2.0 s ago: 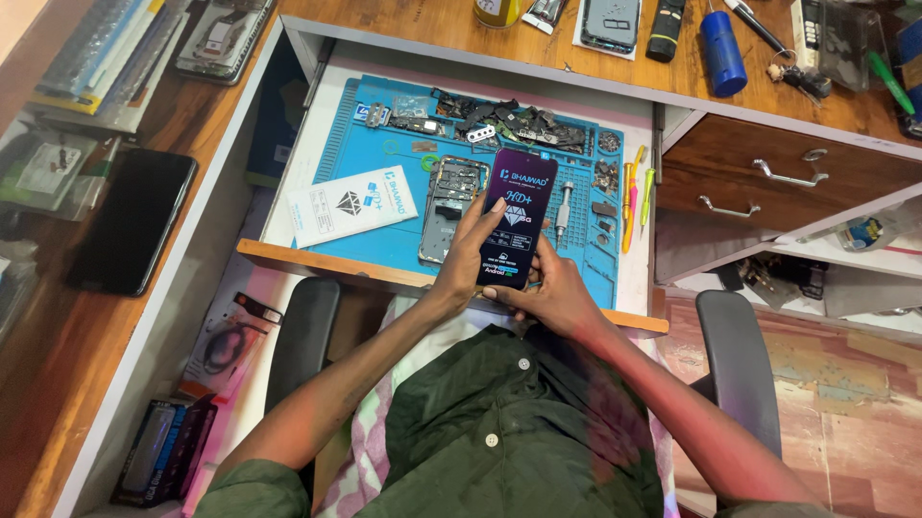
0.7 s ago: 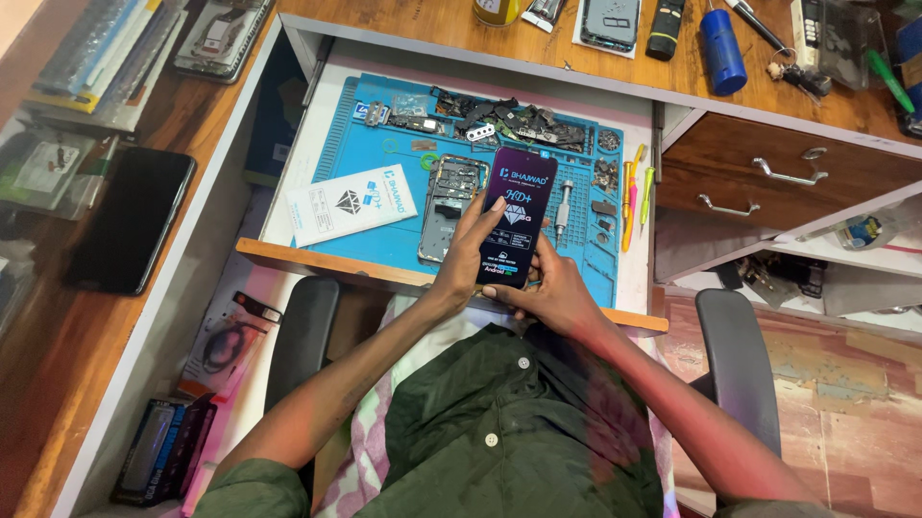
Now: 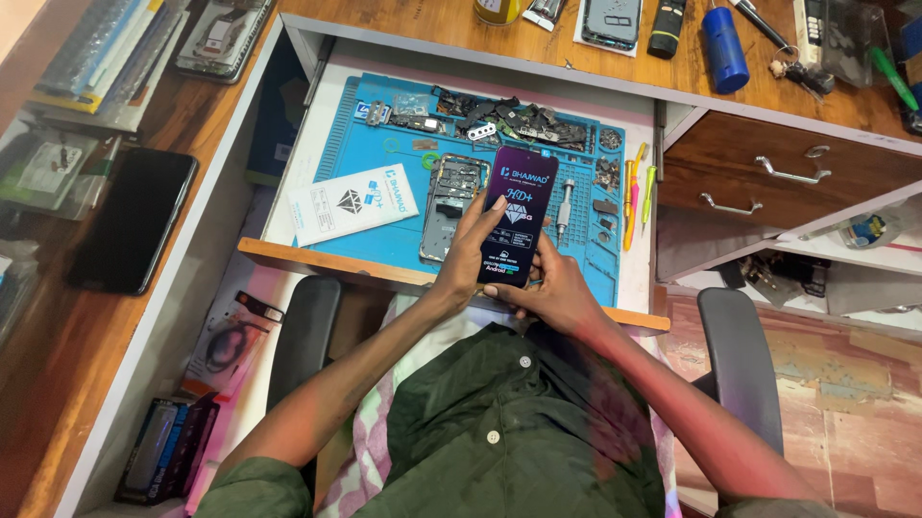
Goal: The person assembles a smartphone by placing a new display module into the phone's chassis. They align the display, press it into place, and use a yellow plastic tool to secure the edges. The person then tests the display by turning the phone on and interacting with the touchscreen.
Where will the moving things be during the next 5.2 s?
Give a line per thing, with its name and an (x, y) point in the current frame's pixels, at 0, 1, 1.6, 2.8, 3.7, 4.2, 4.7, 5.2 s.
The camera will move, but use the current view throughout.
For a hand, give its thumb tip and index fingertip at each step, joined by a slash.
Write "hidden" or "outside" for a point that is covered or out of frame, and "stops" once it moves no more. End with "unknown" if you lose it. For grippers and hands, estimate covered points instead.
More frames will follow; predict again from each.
left hand: (498, 200)/(518, 185) (499, 200)/(519, 188) (499, 200)/(519, 188) (499, 201)/(518, 187) (499, 202)/(517, 186) (493, 199)/(519, 189) (478, 195)/(524, 201) (479, 195)/(527, 206)

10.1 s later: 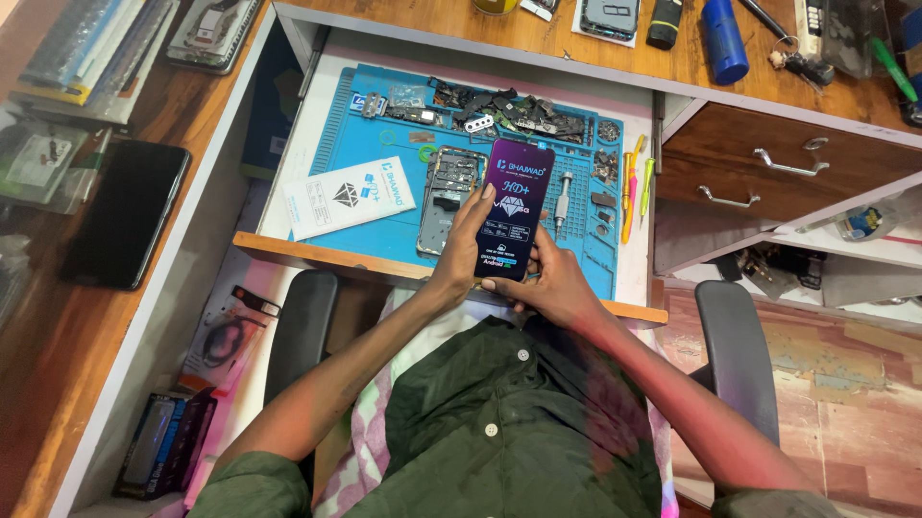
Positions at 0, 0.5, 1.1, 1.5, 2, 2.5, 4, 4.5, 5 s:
smartphone with printed display film: (513, 211) (513, 211) (512, 212) (513, 213) (514, 212) (514, 212) (522, 218) (528, 230) (531, 234)
left hand: (487, 187)/(519, 189) (487, 188)/(519, 188) (485, 188)/(520, 189) (480, 188)/(519, 194) (480, 185)/(522, 193) (478, 185)/(521, 194) (483, 188)/(518, 196) (498, 194)/(547, 212) (504, 197)/(548, 219)
right hand: (488, 286)/(507, 227) (488, 286)/(507, 227) (488, 287)/(507, 225) (499, 258)/(506, 235) (504, 253)/(508, 234) (497, 262)/(506, 235) (515, 251)/(528, 223) (564, 198)/(569, 199) (574, 192)/(571, 200)

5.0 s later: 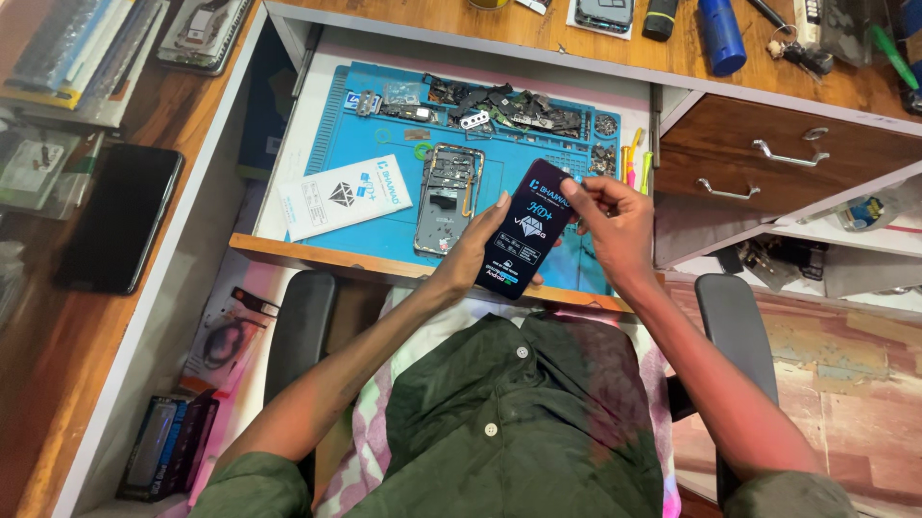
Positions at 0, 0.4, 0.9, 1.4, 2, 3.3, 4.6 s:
smartphone with printed display film: (527, 230) (529, 230) (529, 233) (528, 233) (529, 234) (511, 214) (512, 220)
left hand: (498, 194)/(544, 215) (497, 193)/(546, 216) (501, 198)/(541, 221) (499, 196)/(544, 220) (500, 199)/(542, 222) (477, 184)/(532, 208) (492, 194)/(520, 199)
right hand: (570, 187)/(567, 195) (582, 193)/(572, 188) (585, 191)/(583, 198) (588, 192)/(579, 189) (585, 194)/(582, 200) (505, 267)/(515, 210) (508, 254)/(520, 228)

